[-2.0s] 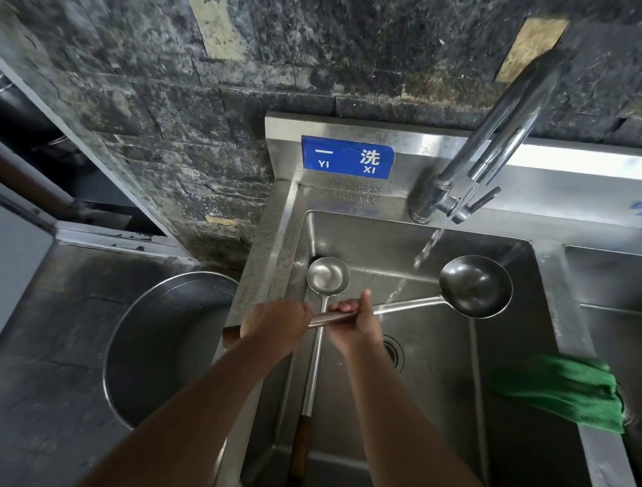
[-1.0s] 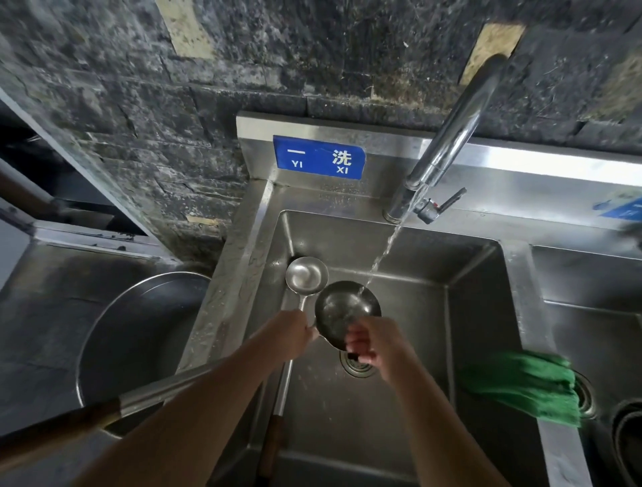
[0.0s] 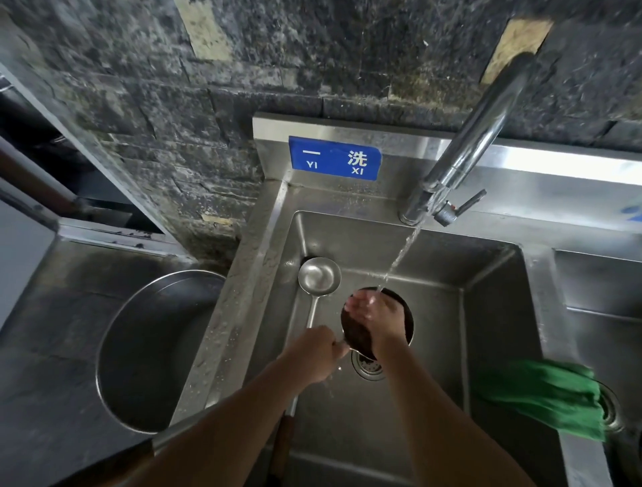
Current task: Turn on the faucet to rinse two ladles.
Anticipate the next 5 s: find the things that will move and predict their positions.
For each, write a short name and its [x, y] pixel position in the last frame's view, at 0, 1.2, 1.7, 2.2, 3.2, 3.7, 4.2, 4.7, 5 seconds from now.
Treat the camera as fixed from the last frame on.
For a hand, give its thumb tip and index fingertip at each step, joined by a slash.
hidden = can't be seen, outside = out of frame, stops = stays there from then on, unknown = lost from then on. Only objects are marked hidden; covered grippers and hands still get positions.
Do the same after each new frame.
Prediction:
large steel ladle with dark wooden handle: [355, 333] [346, 317] [362, 308] [349, 354] [367, 334] [366, 346] [366, 348] [365, 353] [365, 353]
left hand: [348, 340]/[329, 354] [346, 325]/[333, 330] [346, 316]/[331, 342] [361, 316]/[370, 341] [365, 341]/[376, 366] [367, 352]/[379, 379] [371, 351]/[371, 375] [441, 227]/[408, 222] [452, 188]/[437, 174]
right hand: [370, 299]/[355, 301] [362, 297]/[361, 297] [388, 306]/[382, 304] [356, 319]/[355, 335] [366, 338]/[360, 335] [369, 349]/[361, 353] [373, 342]/[369, 349] [430, 229]/[450, 224] [436, 202]/[448, 194]

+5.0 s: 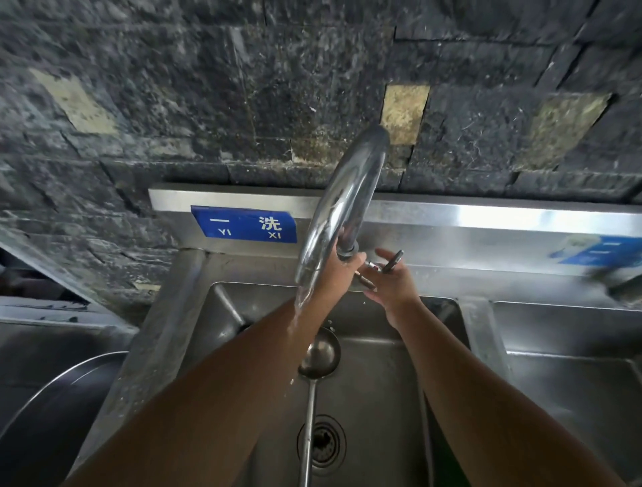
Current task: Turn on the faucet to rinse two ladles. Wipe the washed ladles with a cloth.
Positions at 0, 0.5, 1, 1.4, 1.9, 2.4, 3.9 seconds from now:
smaller steel ladle with brown wooden handle: [160, 472] [160, 472] [160, 472] [160, 472] [160, 472] [160, 472] outside
left hand: [365, 253]/[351, 237] [356, 255]/[348, 249] [357, 256]/[351, 251] [354, 254]/[351, 248] [352, 264]/[346, 252] [266, 351]/[268, 349] [235, 466]/[234, 458]
right hand: [357, 265]/[372, 253] [357, 261]/[355, 262] [355, 257]/[358, 260] [354, 257]/[358, 261] [353, 260]/[367, 260] [303, 373]/[301, 375] [286, 418]/[285, 411]

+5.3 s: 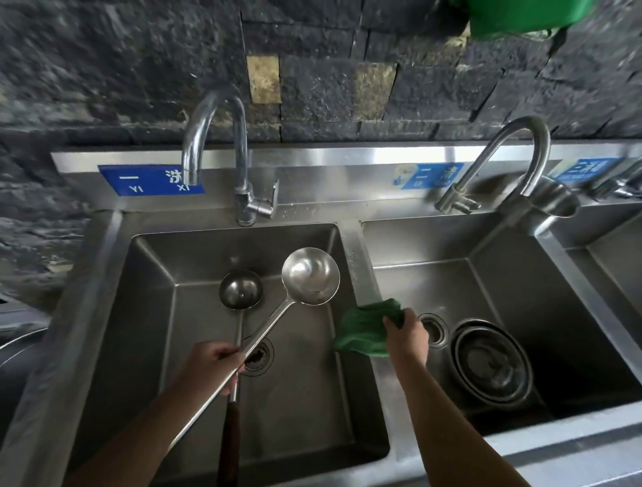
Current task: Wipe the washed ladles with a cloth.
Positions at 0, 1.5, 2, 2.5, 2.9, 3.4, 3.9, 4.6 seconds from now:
smaller steel ladle with brown wooden handle: [256, 339] [199, 351] [235, 308] [151, 374] [148, 368] [108, 367] [53, 414] [172, 358]
green cloth: [368, 328] [241, 290] [171, 366] [209, 318] [153, 351] [189, 321] [148, 359] [207, 306]
left hand: [241, 358]/[241, 370] [178, 385]/[163, 402] [157, 361]/[146, 336] [99, 367]/[105, 368] [133, 349]/[120, 334] [49, 356]/[35, 340] [170, 312]/[159, 332] [174, 360]/[165, 372]
right hand: [388, 320]/[395, 324] [258, 261]/[272, 265] [183, 340]/[190, 331] [237, 291]/[241, 289] [179, 323]/[191, 315] [221, 291]/[225, 289] [171, 317]/[176, 311] [214, 302]/[231, 272]

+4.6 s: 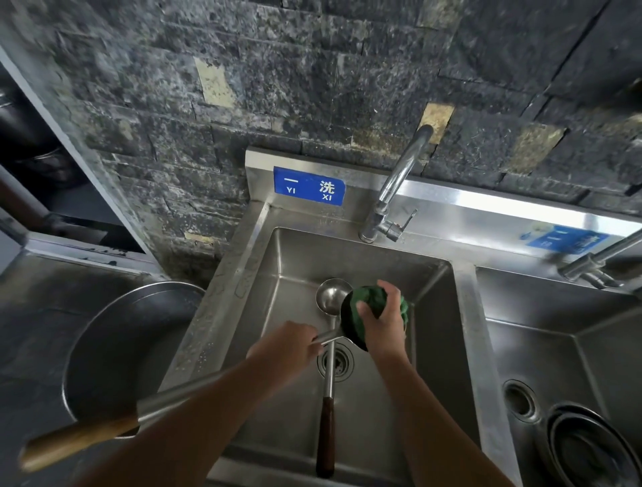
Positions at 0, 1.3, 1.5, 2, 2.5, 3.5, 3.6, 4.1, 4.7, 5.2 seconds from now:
smaller steel ladle with brown wooden handle: [323, 338] [331, 335] [320, 326] [324, 333] [335, 351] [309, 334] [301, 327] [282, 367] [270, 358] [270, 334]
green cloth: [369, 304] [415, 299] [392, 314] [372, 315] [388, 327] [369, 334] [367, 341] [317, 345] [299, 329] [290, 349]
left hand: [322, 341]/[311, 349] [327, 341]/[313, 340] [316, 324]/[298, 330] [322, 344]/[309, 347] [335, 358]/[316, 357] [307, 340]/[293, 343] [301, 333]/[288, 342] [299, 321]/[311, 355] [262, 373]/[278, 398] [271, 338]/[283, 354]
right hand: [359, 302]/[377, 281] [381, 309]/[378, 297] [394, 293]/[389, 294] [366, 298]/[367, 293] [373, 277]/[367, 294] [371, 290]/[362, 300] [372, 306]/[363, 318] [308, 316]/[308, 314] [297, 299]/[301, 308] [280, 327]/[283, 337]

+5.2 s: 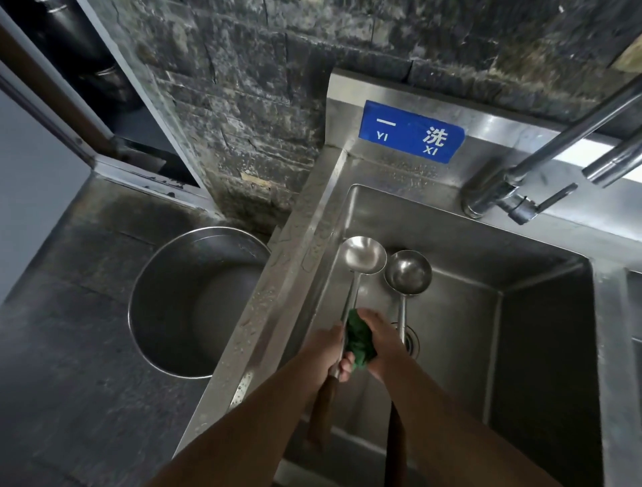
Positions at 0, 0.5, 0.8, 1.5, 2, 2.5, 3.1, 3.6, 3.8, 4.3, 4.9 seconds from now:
large steel ladle with dark wooden handle: [401, 326] [401, 326] [401, 326] [401, 326] [437, 373] [435, 361] [449, 358] [452, 379] [487, 386] [430, 354] [484, 356]
smaller steel ladle with brown wooden handle: [343, 326] [343, 316] [342, 322] [335, 346] stops
green cloth: [359, 338] [356, 332] [352, 344] [379, 348] [421, 401] [390, 395] [390, 388] [377, 401] [390, 377] [489, 331] [377, 340]
left hand: [339, 324]/[352, 345] [338, 314]/[350, 337] [337, 328]/[348, 352] [334, 353]/[325, 352] [412, 415]/[407, 426] [397, 419]/[404, 432] [400, 420]/[401, 433] [364, 418]/[360, 415] [365, 408]/[354, 395] [306, 328]/[296, 324] [339, 335]/[332, 337]
right hand: [351, 312]/[351, 321] [354, 311]/[354, 313] [344, 321]/[346, 323] [380, 320]/[380, 320] [455, 376]/[420, 384] [380, 387]/[384, 383] [388, 374]/[387, 374] [361, 378]/[364, 373] [386, 361]/[385, 361] [498, 315]/[482, 312] [375, 318]/[367, 318]

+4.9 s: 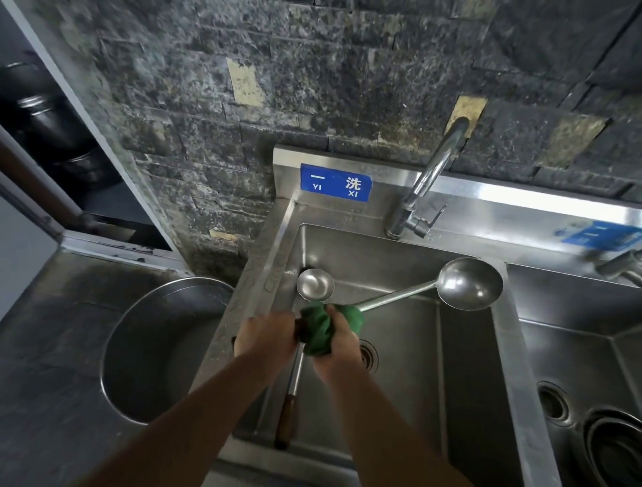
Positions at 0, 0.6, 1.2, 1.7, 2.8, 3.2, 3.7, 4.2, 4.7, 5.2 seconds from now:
large steel ladle with dark wooden handle: [376, 302] [331, 316] [369, 307] [339, 333] [334, 341] [337, 308] [338, 315] [355, 340] [350, 338] [352, 321]
green cloth: [323, 326] [381, 306] [345, 335] [395, 298] [367, 342] [399, 328] [393, 298] [368, 299] [355, 304] [401, 318]
left hand: [292, 323]/[288, 327] [252, 337]/[239, 338] [324, 323]/[313, 331] [331, 330]/[315, 340] [328, 341]/[313, 345] [324, 308]/[316, 308] [337, 326]/[328, 326] [349, 351]/[336, 344] [348, 343]/[339, 343] [346, 329]/[333, 338]
right hand: [319, 309]/[314, 311] [382, 291]/[378, 291] [341, 311]/[332, 316] [385, 309]/[406, 294] [372, 343]/[366, 325] [399, 292]/[408, 276] [394, 287]/[400, 273] [357, 273]/[368, 288] [345, 303]/[357, 303] [396, 291]/[381, 307]

